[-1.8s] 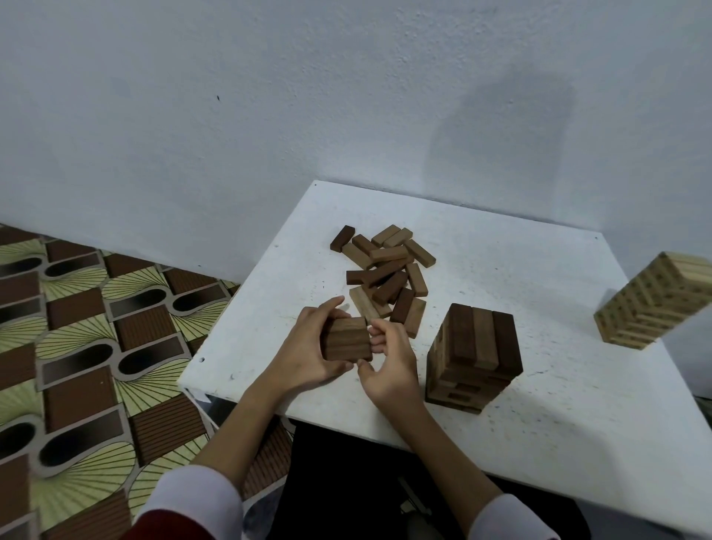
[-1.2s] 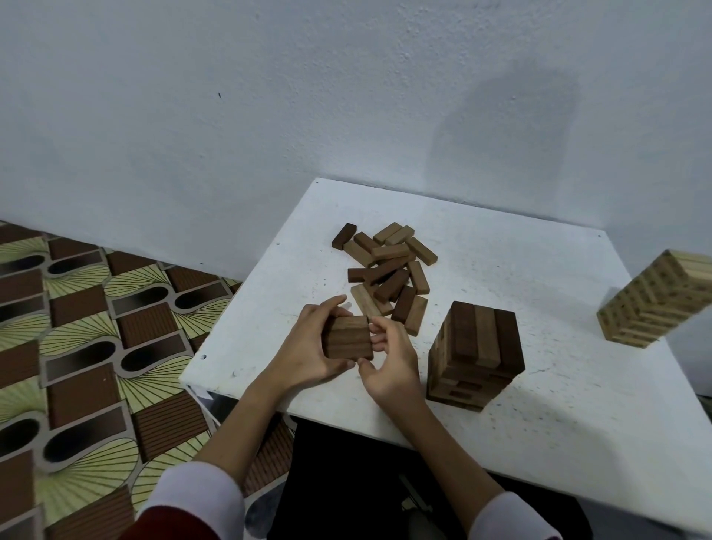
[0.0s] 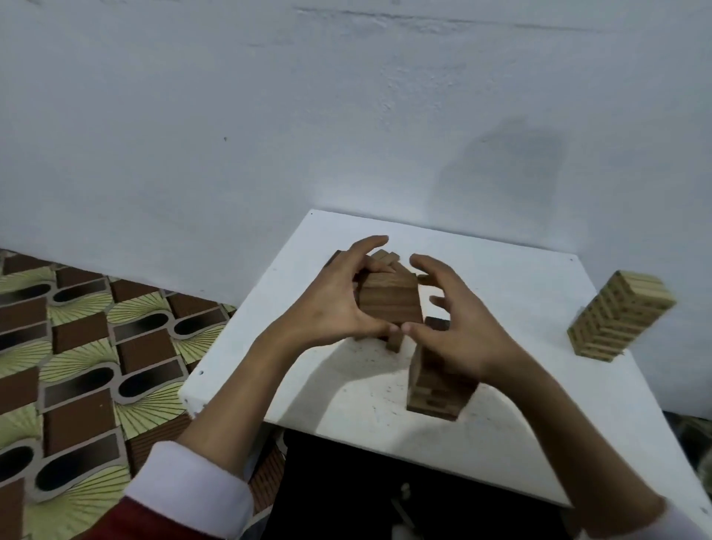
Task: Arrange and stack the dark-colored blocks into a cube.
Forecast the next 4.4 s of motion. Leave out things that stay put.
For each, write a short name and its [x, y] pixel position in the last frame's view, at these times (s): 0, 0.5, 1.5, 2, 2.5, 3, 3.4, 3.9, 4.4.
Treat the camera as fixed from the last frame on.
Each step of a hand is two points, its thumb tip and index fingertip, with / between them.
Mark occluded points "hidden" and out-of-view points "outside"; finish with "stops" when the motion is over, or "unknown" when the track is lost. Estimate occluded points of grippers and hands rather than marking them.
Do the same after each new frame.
row of three brown wooden blocks: [388, 297] [472, 340] [468, 342] stops
left hand: [397, 332]/[389, 241] [475, 371]/[478, 279] [470, 378]/[458, 285] unknown
right hand: [402, 324]/[403, 270] [481, 372]/[485, 298] [466, 373]/[480, 300] unknown

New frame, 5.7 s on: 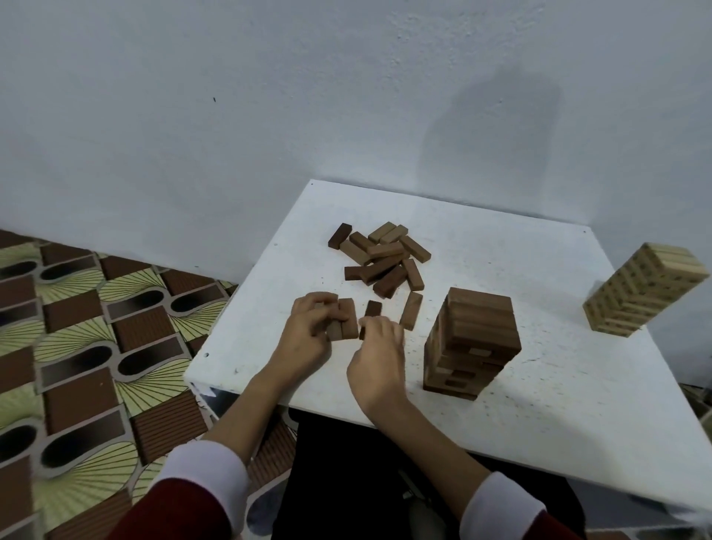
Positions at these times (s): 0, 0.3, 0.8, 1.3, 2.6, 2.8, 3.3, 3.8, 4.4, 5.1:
row of tan, brown and dark blocks: [348, 318] [349, 319] [347, 324] [346, 331] [330, 291] [388, 282] [482, 318] [479, 318] [478, 313] hidden
left hand: [310, 340]/[346, 316] [325, 331]/[333, 290] [331, 350]/[342, 288] [338, 355]/[348, 287] [326, 327]/[336, 237] [386, 322]/[388, 223] [489, 350]/[490, 248] [486, 351]/[471, 254] [494, 343]/[472, 249] unknown
right hand: [366, 346]/[361, 313] [369, 345]/[370, 304] [353, 347]/[370, 306] [346, 354]/[369, 298] [320, 317]/[345, 235] [382, 313]/[388, 232] [487, 351]/[504, 264] [486, 353]/[515, 264] [486, 346]/[506, 265] unknown

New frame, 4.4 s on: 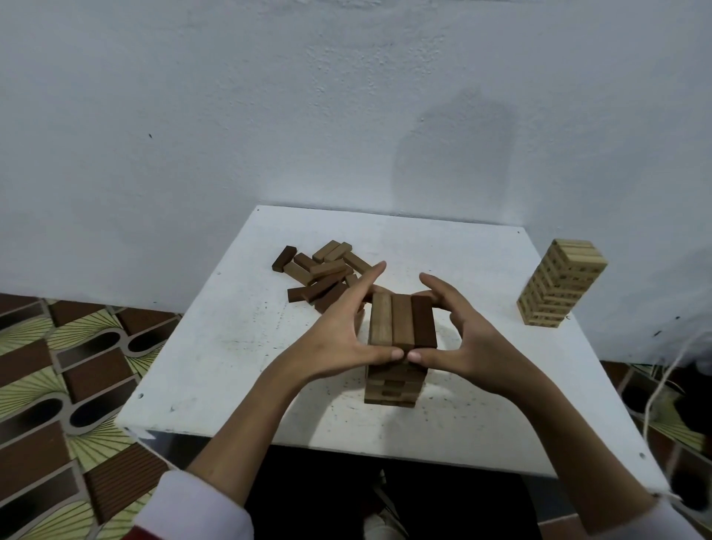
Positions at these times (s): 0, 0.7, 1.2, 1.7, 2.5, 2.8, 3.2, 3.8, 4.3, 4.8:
row of three dark brown blocks: [320, 287] [320, 287] [320, 287] [320, 287] [306, 289] [303, 293] [286, 309] [291, 316] [291, 331] [289, 345]

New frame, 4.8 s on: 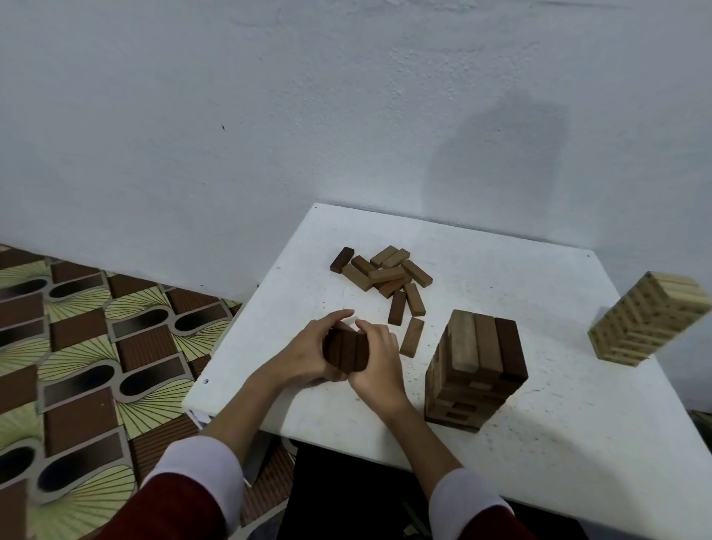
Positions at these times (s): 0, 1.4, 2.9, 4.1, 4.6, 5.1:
row of three dark brown blocks: [348, 350] [346, 354] [348, 346] [413, 282] [514, 335] [502, 341]
left hand: [349, 376]/[355, 312] [343, 380]/[350, 314] [348, 370]/[343, 311] [411, 316]/[407, 228] [507, 364]/[516, 263] [491, 376]/[492, 271]
right hand: [344, 365]/[355, 320] [344, 369]/[352, 324] [355, 367]/[359, 326] [425, 308]/[427, 240] [511, 365]/[520, 286] [496, 376]/[509, 289]

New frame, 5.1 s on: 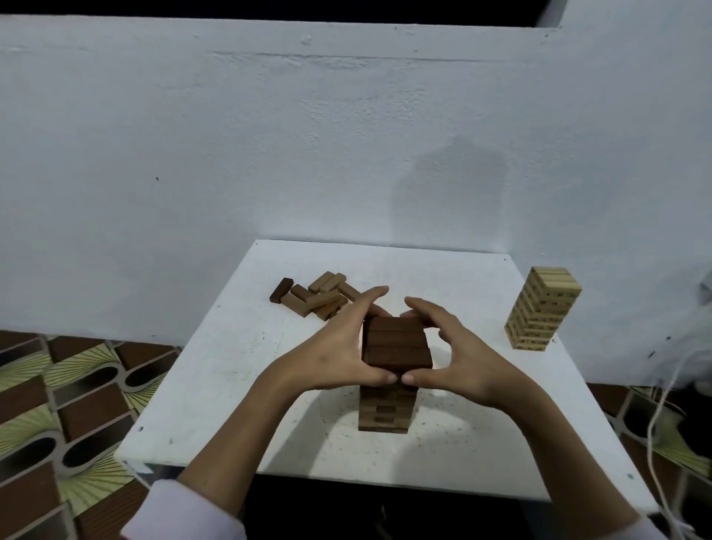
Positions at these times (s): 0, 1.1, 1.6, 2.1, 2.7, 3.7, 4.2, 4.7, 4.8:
row of brown blocks with dark center: [333, 329] [333, 329] [333, 329] [333, 329] [333, 329] [333, 327] [333, 325] [318, 336] [306, 344]

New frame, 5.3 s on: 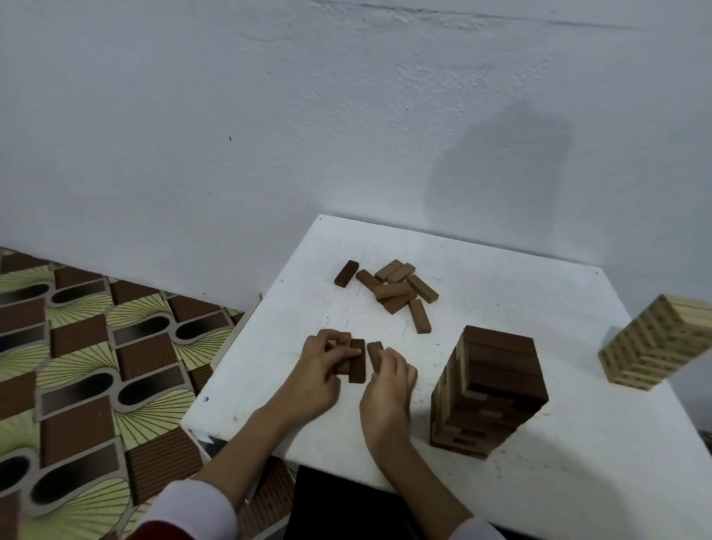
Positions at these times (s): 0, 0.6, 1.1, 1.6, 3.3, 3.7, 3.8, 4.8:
row of brown blocks with dark center: [357, 361] [357, 372] [354, 377] [354, 377] [501, 358] [498, 354] [499, 355] hidden
left hand: [327, 373]/[359, 350] [353, 397]/[352, 332] [344, 402]/[362, 336] [346, 405]/[359, 337] [511, 397]/[510, 283] [502, 389]/[502, 285] [503, 389]/[503, 285] unknown
right hand: [379, 376]/[380, 342] [367, 394]/[382, 339] [356, 395]/[372, 337] [352, 397]/[368, 339] [510, 397]/[518, 291] [506, 393]/[517, 294] [505, 391]/[518, 293] unknown

